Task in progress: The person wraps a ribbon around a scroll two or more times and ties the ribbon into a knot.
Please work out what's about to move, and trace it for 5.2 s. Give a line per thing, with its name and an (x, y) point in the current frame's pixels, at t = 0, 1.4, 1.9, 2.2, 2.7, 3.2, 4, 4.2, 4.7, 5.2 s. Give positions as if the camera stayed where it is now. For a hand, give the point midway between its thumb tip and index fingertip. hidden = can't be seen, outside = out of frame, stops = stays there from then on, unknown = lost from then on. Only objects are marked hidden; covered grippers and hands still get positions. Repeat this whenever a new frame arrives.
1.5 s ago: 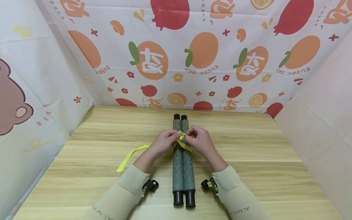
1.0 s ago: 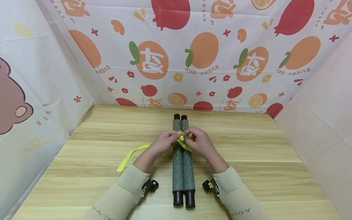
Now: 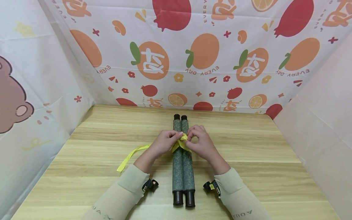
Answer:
left hand: (174, 137) (174, 137) (173, 137) (173, 138) (173, 137) (173, 137) (176, 141) (176, 143) (173, 145) (173, 142)
right hand: (178, 142) (178, 137) (183, 140) (176, 143) (182, 140) (192, 136) (179, 143) (178, 144) (181, 142) (181, 141)

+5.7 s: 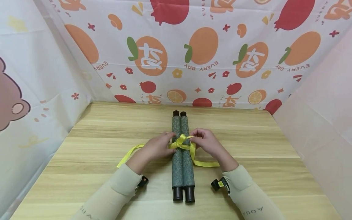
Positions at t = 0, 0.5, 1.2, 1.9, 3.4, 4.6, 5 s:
left hand: (167, 143) (161, 148) (157, 138) (157, 132) (160, 141) (153, 134) (137, 140)
right hand: (180, 139) (185, 142) (197, 143) (195, 137) (192, 143) (197, 140) (205, 144)

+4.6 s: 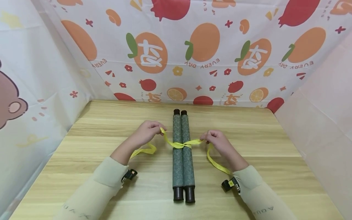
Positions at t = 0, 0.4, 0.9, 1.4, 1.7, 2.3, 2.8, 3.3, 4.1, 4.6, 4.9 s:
left hand: (153, 133) (137, 139) (135, 139) (162, 153) (159, 156) (165, 139) (169, 134) (169, 132) (171, 127) (173, 131) (174, 134)
right hand: (198, 140) (206, 144) (211, 145) (183, 145) (183, 146) (188, 140) (186, 134) (185, 133) (179, 130) (174, 132) (172, 132)

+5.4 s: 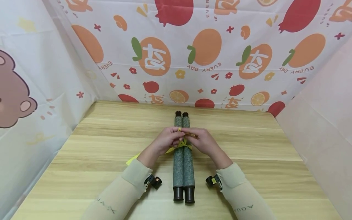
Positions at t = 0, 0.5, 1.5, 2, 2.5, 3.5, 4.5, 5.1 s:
left hand: (177, 134) (176, 134) (176, 133) (176, 134) (176, 130) (177, 133) (179, 138) (176, 144)
right hand: (173, 133) (175, 131) (177, 131) (179, 130) (181, 129) (175, 141) (176, 136) (178, 136)

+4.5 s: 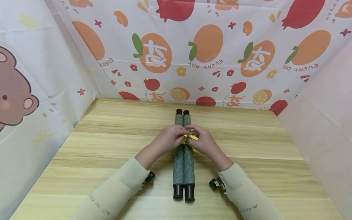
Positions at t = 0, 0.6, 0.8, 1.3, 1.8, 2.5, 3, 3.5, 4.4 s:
left hand: (179, 135) (176, 141) (177, 142) (177, 142) (173, 138) (166, 132) (167, 132) (164, 135) (159, 136)
right hand: (177, 134) (178, 134) (178, 136) (179, 136) (181, 134) (183, 136) (186, 138) (189, 141) (192, 143)

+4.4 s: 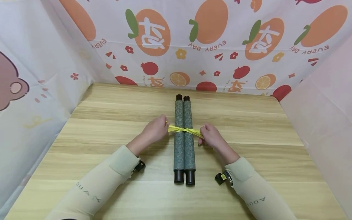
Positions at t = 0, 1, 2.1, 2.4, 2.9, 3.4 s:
left hand: (158, 125) (161, 121) (153, 120) (157, 119) (161, 146) (153, 140)
right hand: (192, 132) (191, 131) (188, 140) (188, 143) (187, 149) (189, 157)

